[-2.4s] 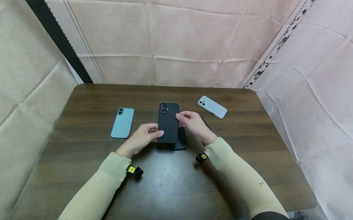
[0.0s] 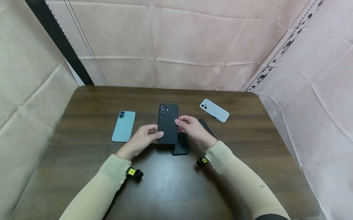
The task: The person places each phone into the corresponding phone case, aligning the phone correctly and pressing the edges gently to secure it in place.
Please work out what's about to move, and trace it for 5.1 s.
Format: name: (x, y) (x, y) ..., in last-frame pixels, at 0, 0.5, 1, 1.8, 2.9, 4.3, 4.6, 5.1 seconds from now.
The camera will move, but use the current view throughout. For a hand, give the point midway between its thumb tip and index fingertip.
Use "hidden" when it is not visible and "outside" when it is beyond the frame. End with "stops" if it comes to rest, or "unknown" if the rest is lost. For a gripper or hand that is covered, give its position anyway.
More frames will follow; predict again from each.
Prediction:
black phone in a black case: (168, 124) (168, 123) (171, 129) (171, 131) (170, 128) (203, 123) (229, 130) (240, 137)
left hand: (163, 132) (163, 132) (164, 139) (165, 139) (164, 136) (161, 126) stops
right hand: (174, 121) (174, 119) (178, 112) (178, 113) (174, 122) (204, 120) (229, 126) (240, 134)

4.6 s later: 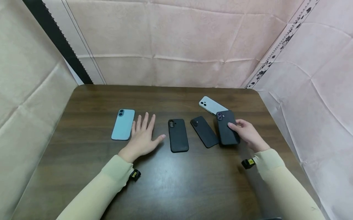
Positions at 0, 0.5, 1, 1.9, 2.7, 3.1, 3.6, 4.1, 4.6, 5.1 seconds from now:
black phone in a black case: (228, 127) (239, 134) stops
right hand: (228, 123) (239, 131) (238, 133) (241, 130) (223, 123) (208, 129) (204, 130) (204, 130) (204, 130) (207, 130)

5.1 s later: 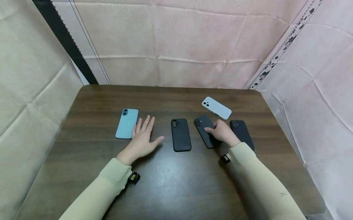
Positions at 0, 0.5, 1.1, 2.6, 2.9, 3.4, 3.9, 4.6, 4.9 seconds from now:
black phone: (207, 131) (204, 128) (199, 128) (195, 130) (188, 132) (180, 134) (179, 135) (175, 131) (174, 132)
left hand: (157, 127) (159, 127) (161, 126) (159, 127) (165, 128) (170, 132) (170, 133) (166, 131) (165, 131)
right hand: (209, 130) (206, 125) (202, 126) (199, 127) (193, 130) (184, 132) (183, 132) (181, 134) (180, 135)

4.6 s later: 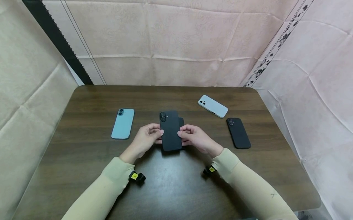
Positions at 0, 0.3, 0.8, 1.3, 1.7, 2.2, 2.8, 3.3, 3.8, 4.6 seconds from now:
black phone: (171, 130) (170, 131) (168, 132) (164, 131) (163, 131) (162, 132) (156, 131) stops
left hand: (162, 130) (161, 130) (160, 130) (156, 129) (155, 130) (154, 130) (148, 129) stops
right hand: (177, 133) (176, 134) (175, 135) (180, 124) (178, 124) (175, 125) (177, 125) (178, 124) (184, 125) (187, 123)

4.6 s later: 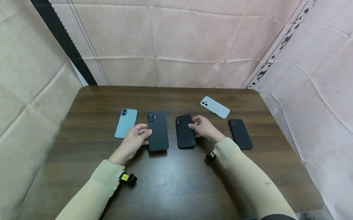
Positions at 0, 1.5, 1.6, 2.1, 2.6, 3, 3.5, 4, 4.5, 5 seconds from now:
black phone: (158, 131) (164, 131) stops
black phone case: (185, 131) (177, 129) (176, 129) (172, 130) (170, 131) (169, 131) stops
left hand: (150, 129) (157, 129) (157, 128) (158, 129) (158, 129) (158, 128) (161, 128) (161, 130) (160, 130) (159, 129)
right hand: (189, 123) (182, 121) (181, 123) (177, 125) (176, 126) (175, 126) (175, 125) (174, 126) (172, 126) (171, 125)

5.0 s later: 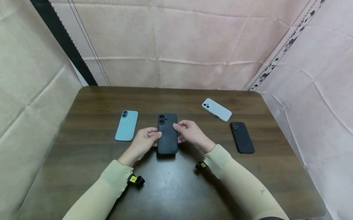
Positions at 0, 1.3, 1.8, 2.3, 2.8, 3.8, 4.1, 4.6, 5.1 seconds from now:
right hand: (172, 128) (174, 125) (174, 125) (171, 139) (171, 138) (176, 124) (177, 123) (178, 117) (178, 117)

